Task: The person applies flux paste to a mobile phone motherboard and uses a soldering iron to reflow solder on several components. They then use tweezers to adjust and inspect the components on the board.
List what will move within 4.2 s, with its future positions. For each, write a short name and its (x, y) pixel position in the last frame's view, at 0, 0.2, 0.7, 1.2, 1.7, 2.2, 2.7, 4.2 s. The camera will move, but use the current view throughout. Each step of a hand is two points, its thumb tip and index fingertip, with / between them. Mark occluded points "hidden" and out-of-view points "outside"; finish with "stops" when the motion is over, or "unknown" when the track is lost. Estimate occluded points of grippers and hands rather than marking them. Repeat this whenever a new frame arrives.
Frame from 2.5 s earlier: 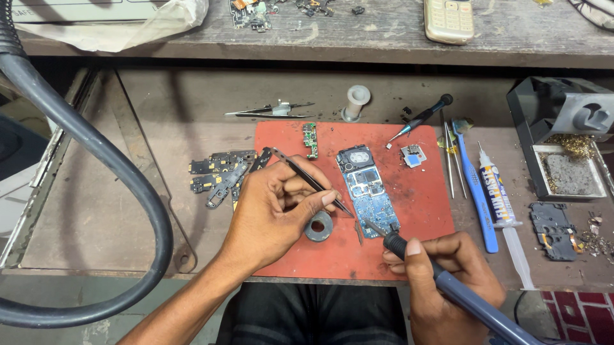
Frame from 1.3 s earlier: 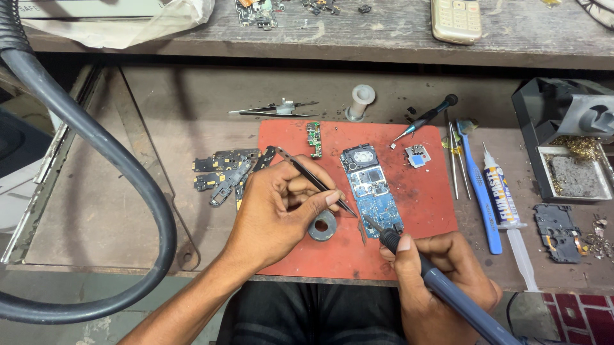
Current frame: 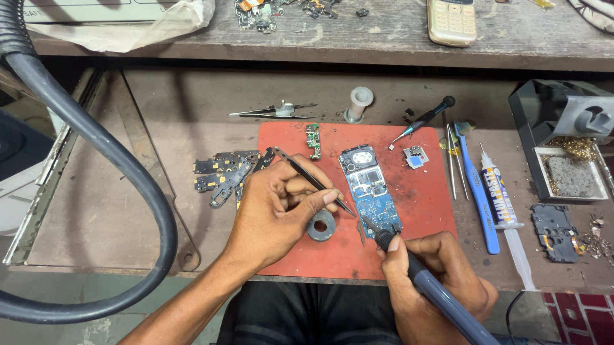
blue-handled soldering iron: (427, 284) (428, 284) (474, 276) (417, 252) (442, 237) (455, 232) (460, 234) (521, 210)
black tweezers: (313, 181) (311, 180) (303, 176) (306, 176) (307, 172) (289, 159) (323, 178) (428, 69)
blue phone motherboard: (369, 191) (369, 191) (369, 191) (369, 191) (383, 183) (389, 181) stops
dark solder wire spool: (319, 225) (319, 225) (319, 225) (319, 225) (319, 225) (319, 225) (319, 225) (442, 66)
left hand: (331, 194)/(329, 190) (329, 192)/(326, 188) (325, 188)/(321, 182) (325, 189)/(321, 176) (321, 179)/(324, 169) (302, 158)/(325, 163) (339, 204)/(332, 183) (467, 69)/(433, 46)
right hand: (395, 238)/(408, 255) (396, 239)/(408, 257) (447, 227)/(440, 212) (367, 240)/(410, 199) (398, 223)/(438, 185) (412, 218)/(455, 182) (411, 220)/(462, 186) (449, 169)/(518, 134)

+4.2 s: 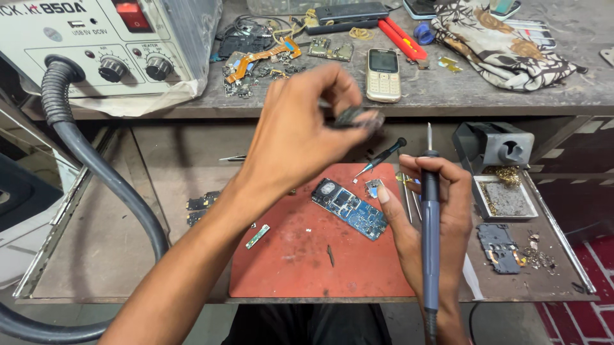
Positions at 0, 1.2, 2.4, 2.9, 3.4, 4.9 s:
blue-handled soldering iron: (431, 218) (480, 193) (424, 227) (417, 224) (415, 225) (414, 235)
black tweezers: (347, 123) (413, 61) (278, 192) (272, 177) (278, 193) (268, 194)
dark solder wire spool: (357, 121) hidden (406, 78) stops
left hand: (372, 122)/(349, 109) (433, 60)/(409, 60) (314, 205)/(303, 192) (305, 191)/(295, 176) (308, 204)/(300, 195) (297, 201)/(295, 198)
right hand: (380, 192)/(420, 164) (450, 150)/(479, 133) (398, 191)/(407, 179) (386, 198)/(398, 182) (379, 205)/(397, 185) (383, 205)/(395, 191)

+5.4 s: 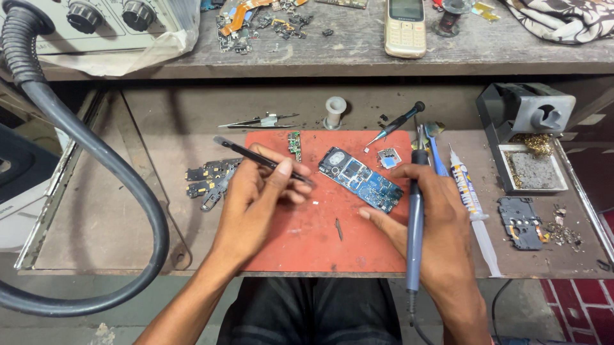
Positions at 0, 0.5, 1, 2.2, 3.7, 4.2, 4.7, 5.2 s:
blue-handled soldering iron: (416, 211) (412, 216) (413, 218) (430, 220) (485, 232) (488, 227) (520, 225) (548, 241)
black tweezers: (264, 161) (259, 165) (270, 166) (307, 159) (319, 165) (319, 162) (323, 160) (330, 157)
left hand: (285, 165)/(291, 168) (283, 170)/(287, 169) (301, 179)/(306, 169) (327, 185)/(326, 164) (333, 198)/(326, 164) (332, 196)/(323, 172) (330, 192)/(317, 180) (336, 189)/(332, 181)
right hand: (366, 214)/(398, 176) (370, 213)/(400, 186) (371, 213)/(400, 189) (378, 217)/(409, 184) (468, 190)/(455, 177) (463, 193)/(461, 178) (519, 207)/(487, 171) (560, 224)/(522, 212)

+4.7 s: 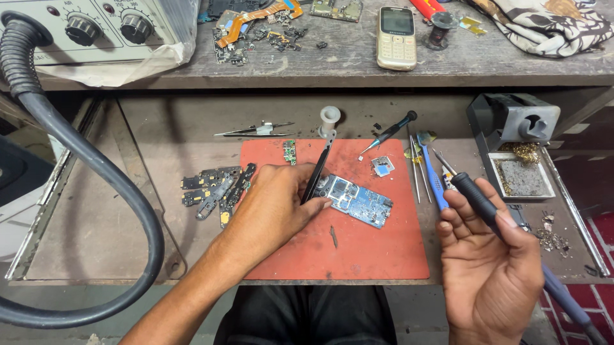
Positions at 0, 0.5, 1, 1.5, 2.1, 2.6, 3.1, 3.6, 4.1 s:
blue-handled soldering iron: (508, 235) (535, 250) (557, 260) (579, 263) (551, 260) (526, 243) (503, 225) (503, 227) (493, 221)
black tweezers: (318, 171) (324, 169) (403, 208) (495, 246) (485, 251) (460, 253) (460, 250) (456, 250) (441, 265)
left hand: (325, 203)/(312, 190) (331, 200)/(326, 192) (405, 221)/(413, 202) (450, 241)/(476, 223) (453, 236)/(460, 229) (435, 236)/(450, 224) (432, 234)/(450, 221) (428, 233)/(452, 217) (422, 241)/(449, 211)
right hand: (507, 218)/(477, 181) (547, 234)/(510, 222) (581, 259)/(544, 240) outside/(567, 248) (585, 272)/(535, 237) (551, 251)/(506, 224) (516, 230)/(482, 201) (527, 238)/(486, 199) (513, 228)/(470, 193)

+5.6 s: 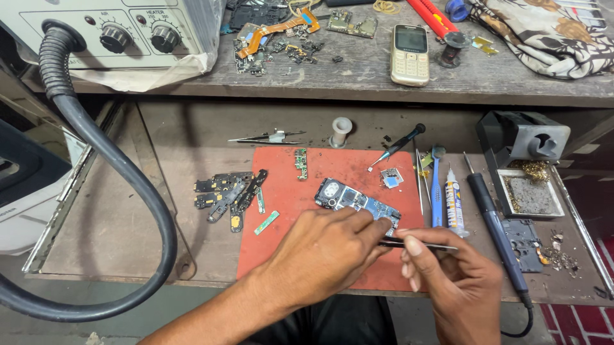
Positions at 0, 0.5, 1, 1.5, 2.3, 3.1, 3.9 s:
black tweezers: (411, 244) (438, 255) (470, 240) (486, 243) (491, 244) (477, 238) (474, 236)
blue phone motherboard: (358, 203) (362, 209) (371, 213) stops
small metal shield with blue patch: (390, 177) (390, 177) (390, 177) (390, 177) hidden (360, 179) (361, 189)
left hand: (381, 256)/(380, 226) (335, 224)/(343, 164) (371, 195)/(385, 161) (384, 175)/(405, 162) (386, 181)/(409, 155) (350, 172)/(366, 164) (348, 174)/(370, 150)
right hand: (411, 246)/(406, 235) (451, 242)/(451, 243) (439, 230)/(438, 226) (473, 224)/(462, 218) (482, 225)/(468, 220) (463, 221)/(453, 214) (460, 221)/(450, 213)

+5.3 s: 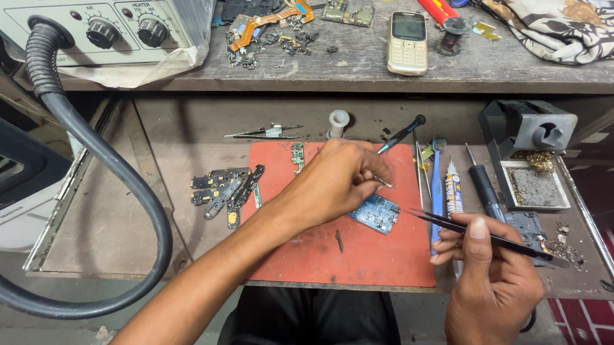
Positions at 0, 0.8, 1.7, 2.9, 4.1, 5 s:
black tweezers: (487, 238) (480, 236) (475, 236) (432, 228) (422, 232) (413, 237)
blue phone motherboard: (367, 211) (367, 211) (367, 211) (339, 203) (325, 199) (308, 204)
small metal shield with blue patch: (381, 181) (374, 186) (357, 160) stops
left hand: (371, 184)/(386, 179) (369, 190)/(375, 177) (328, 203)/(330, 140) (322, 217)/(340, 180) (324, 190)/(325, 164) (318, 186)/(321, 164)
right hand: (478, 220)/(461, 217) (470, 218)/(454, 215) (448, 221)/(451, 213) (408, 224)/(415, 213) (401, 226)/(410, 220) (400, 223)/(404, 226)

